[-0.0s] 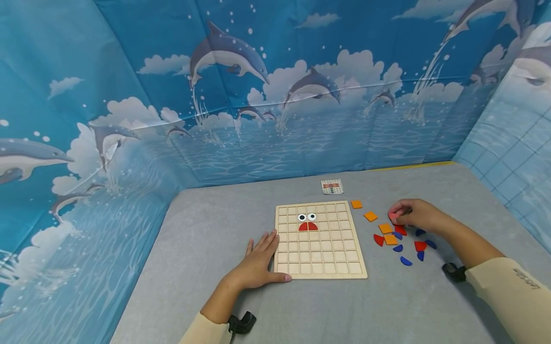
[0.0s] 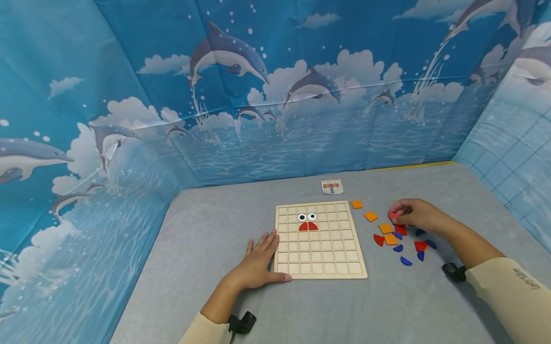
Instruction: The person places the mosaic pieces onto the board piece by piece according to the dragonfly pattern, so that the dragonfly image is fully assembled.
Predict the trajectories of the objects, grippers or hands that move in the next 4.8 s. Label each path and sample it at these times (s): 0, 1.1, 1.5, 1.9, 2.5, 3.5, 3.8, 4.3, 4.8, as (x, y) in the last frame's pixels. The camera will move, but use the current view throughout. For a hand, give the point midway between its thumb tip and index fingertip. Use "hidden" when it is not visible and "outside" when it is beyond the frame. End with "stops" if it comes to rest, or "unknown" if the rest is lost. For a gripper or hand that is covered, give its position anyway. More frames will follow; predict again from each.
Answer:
red quarter-circle tile: (393, 216) (365, 214) (349, 218) (332, 222) (316, 219) (304, 234) stops
right hand: (399, 218) (373, 214) (357, 217) (344, 222) (325, 225) (315, 232) stops

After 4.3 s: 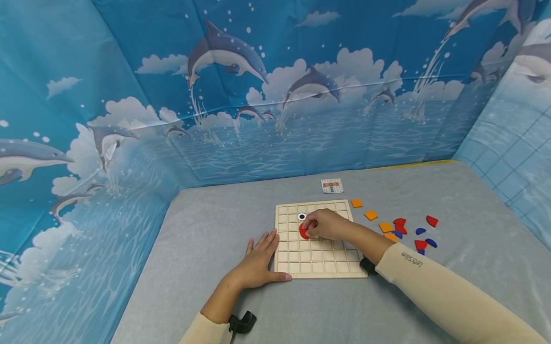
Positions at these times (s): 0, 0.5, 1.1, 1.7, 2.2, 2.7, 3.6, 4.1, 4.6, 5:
right hand: (315, 233) (314, 235) (317, 228) (334, 213) (360, 205) (377, 221) (387, 236) stops

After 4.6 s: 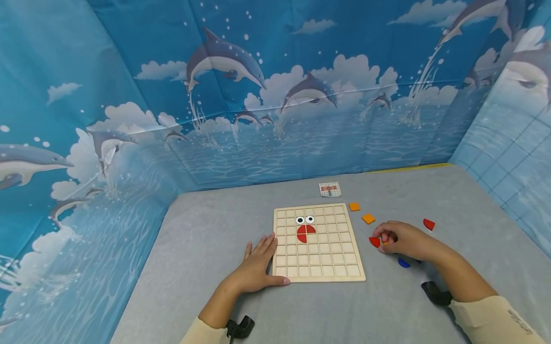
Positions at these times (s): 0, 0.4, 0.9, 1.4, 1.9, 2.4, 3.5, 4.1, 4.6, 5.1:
red quarter-circle tile: (375, 242) (375, 237) (373, 228) (363, 228) (339, 232) (322, 232) (312, 237) stops
right hand: (383, 245) (384, 241) (382, 230) (371, 225) (348, 227) (333, 231) (322, 235) (322, 235) (326, 228) (344, 209)

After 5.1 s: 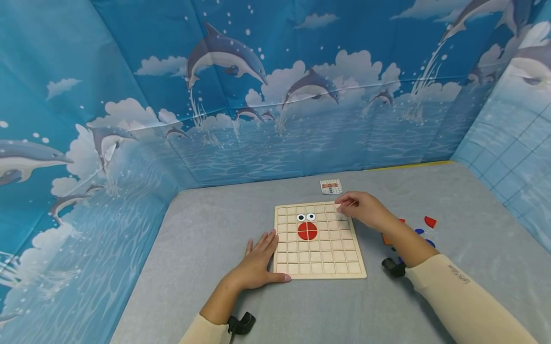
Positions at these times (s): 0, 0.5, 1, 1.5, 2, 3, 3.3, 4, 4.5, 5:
orange square tile: (355, 204) (355, 204) (355, 204) (355, 204) (355, 204) (348, 203) (338, 209) (325, 223) stops
right hand: (346, 206) (360, 199) (363, 200) (364, 203) (365, 205) (358, 203) (348, 210) (334, 223) stops

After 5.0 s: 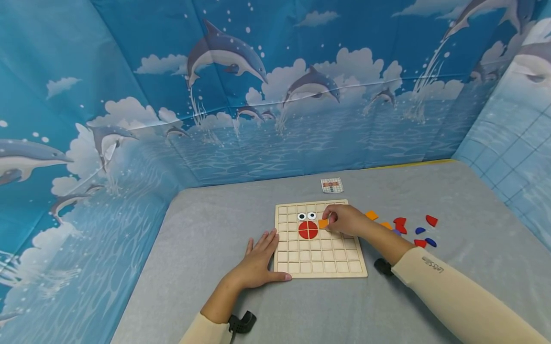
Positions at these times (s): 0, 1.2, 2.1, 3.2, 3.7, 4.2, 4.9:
orange square tile: (372, 215) (372, 215) (372, 215) (371, 217) (371, 219) (366, 217) (343, 227)
right hand: (333, 225) (354, 205) (376, 209) (380, 218) (381, 220) (376, 218) (354, 228)

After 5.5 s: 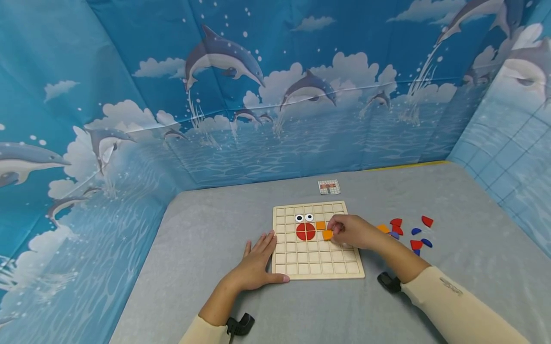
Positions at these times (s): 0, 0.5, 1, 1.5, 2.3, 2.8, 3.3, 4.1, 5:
red quarter-circle tile: (396, 222) (396, 222) (396, 222) (396, 222) (396, 222) (396, 222) (397, 222) (397, 223) (377, 212)
right hand: (339, 236) (334, 235) (333, 235) (342, 224) (381, 210) (402, 215) (407, 223) (407, 223) (386, 214)

